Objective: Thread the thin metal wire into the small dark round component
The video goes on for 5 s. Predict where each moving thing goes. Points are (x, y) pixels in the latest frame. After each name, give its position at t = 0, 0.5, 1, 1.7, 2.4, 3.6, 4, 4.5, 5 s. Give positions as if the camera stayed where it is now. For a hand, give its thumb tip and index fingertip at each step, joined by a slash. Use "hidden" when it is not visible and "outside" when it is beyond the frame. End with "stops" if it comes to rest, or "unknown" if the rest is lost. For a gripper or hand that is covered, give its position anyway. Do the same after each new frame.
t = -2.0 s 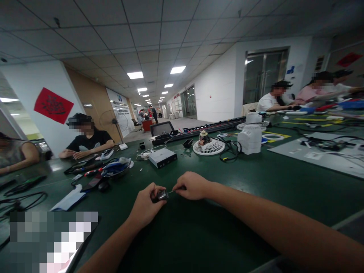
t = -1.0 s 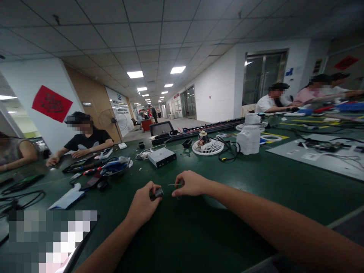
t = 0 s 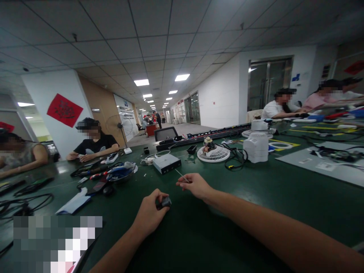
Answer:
thin metal wire tool: (180, 174) (175, 186) (174, 192) (174, 188) (176, 201) (178, 186) (177, 195) (174, 187) (176, 188)
left hand: (166, 207)/(162, 204) (171, 209)/(163, 205) (173, 214)/(164, 206) (171, 207)/(160, 206) (167, 208)/(161, 206) (166, 209)/(162, 207) (167, 209)/(162, 207) (172, 209)/(162, 207) (172, 213)/(163, 209)
right hand: (180, 185)/(178, 182) (173, 203)/(172, 194) (175, 208)/(178, 200) (173, 200)/(173, 196) (181, 202)/(177, 202) (183, 201)/(182, 199) (181, 208)/(183, 203) (175, 202)/(171, 199) (175, 206)/(179, 200)

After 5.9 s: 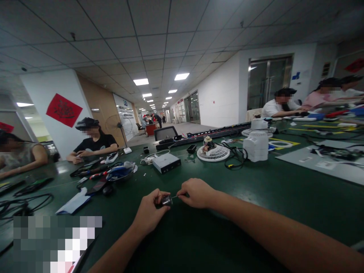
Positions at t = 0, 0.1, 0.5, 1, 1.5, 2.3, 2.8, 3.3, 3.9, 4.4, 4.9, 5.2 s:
thin metal wire tool: (176, 196) (176, 200) (175, 201) (178, 187) (178, 178) (175, 186) (173, 194) (175, 201) (183, 193) (177, 188) (174, 186) (174, 186)
right hand: (181, 198)/(177, 198) (181, 202)/(178, 202) (181, 202)/(177, 203) (178, 192)/(180, 186) (178, 191)/(172, 190) (174, 204)/(177, 200) (183, 194)/(175, 194) (182, 200)/(175, 200) (182, 207)/(191, 200) (177, 203)/(176, 200) (173, 199)/(171, 197) (173, 199)/(173, 198)

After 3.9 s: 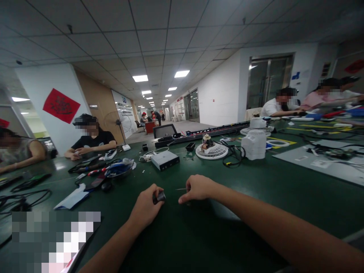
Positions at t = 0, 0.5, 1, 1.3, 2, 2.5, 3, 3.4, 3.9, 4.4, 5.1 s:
small dark round component: (160, 197) (165, 200) (165, 197) (163, 195) (166, 199) (164, 197) (166, 198) (170, 203) (161, 193) (164, 197) (165, 198)
thin metal wire tool: (181, 190) (176, 185) (172, 182) (172, 182) (172, 185) (173, 182) (172, 182) (173, 189) (172, 187) (173, 193) (174, 193)
left hand: (161, 200)/(159, 198) (167, 205)/(165, 202) (170, 202)/(160, 199) (168, 201)/(158, 198) (169, 205)/(160, 202) (167, 203)/(160, 201) (169, 206)/(161, 202) (171, 209)/(163, 205) (163, 196)/(153, 201) (164, 202)/(155, 204) (165, 205)/(156, 205)
right hand: (180, 203)/(189, 197) (175, 199)/(174, 196) (171, 195)/(169, 193) (172, 195)/(171, 194) (173, 193)/(172, 191) (171, 198)/(171, 197) (171, 200)/(174, 194) (176, 202)/(175, 195) (181, 187)/(174, 186) (181, 192)/(174, 192) (182, 193)/(176, 193)

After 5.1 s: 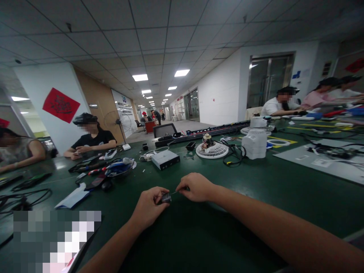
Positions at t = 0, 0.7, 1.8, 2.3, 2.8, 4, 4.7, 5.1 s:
thin metal wire tool: (175, 193) (177, 183) (175, 182) (172, 184) (172, 184) (174, 191) (173, 193) (175, 195)
small shiny metal cap: hidden hidden hidden (167, 196) hidden hidden hidden (181, 206)
right hand: (182, 193)/(177, 193) (184, 187)/(182, 187) (176, 192)/(174, 189) (172, 197)/(169, 197) (173, 202)/(173, 197) (179, 192)/(175, 192) (179, 194)/(176, 194) (179, 196)/(177, 196)

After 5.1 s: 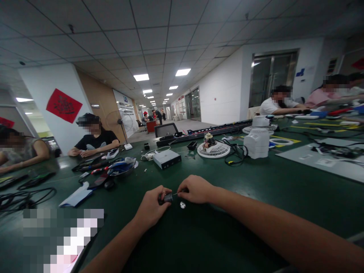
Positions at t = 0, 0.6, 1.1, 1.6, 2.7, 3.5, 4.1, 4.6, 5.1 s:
thin metal wire tool: (176, 193) (176, 184) (174, 186) (176, 189) (176, 193) (176, 187) (175, 181) (178, 182) (173, 186)
small shiny metal cap: (183, 205) (177, 201) (172, 199) (174, 200) (169, 196) stops
left hand: (168, 203)/(163, 202) (169, 203)/(164, 202) (172, 205)/(164, 202) (174, 208)/(163, 204) (169, 203)/(161, 202) (168, 203)/(164, 202) (171, 206)/(164, 204) (172, 204)/(164, 203) (170, 201)/(163, 201)
right hand: (180, 195)/(178, 195) (177, 196)/(179, 193) (175, 199)/(176, 194) (177, 204)/(179, 199) (183, 193)/(179, 194) (174, 196)/(178, 194) (174, 197)/(174, 196) (175, 194)/(177, 193) (175, 193)/(175, 194)

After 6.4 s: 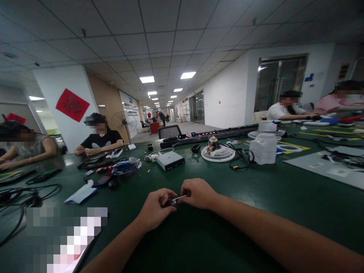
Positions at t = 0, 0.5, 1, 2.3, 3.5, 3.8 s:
thin metal wire tool: (180, 197) (180, 182) (177, 190) (178, 194) (179, 198) (179, 195)
right hand: (179, 201)/(183, 197) (185, 190)/(182, 189) (185, 192)/(181, 190) (186, 192)/(178, 192) (184, 199)/(181, 201) (186, 195)/(185, 197)

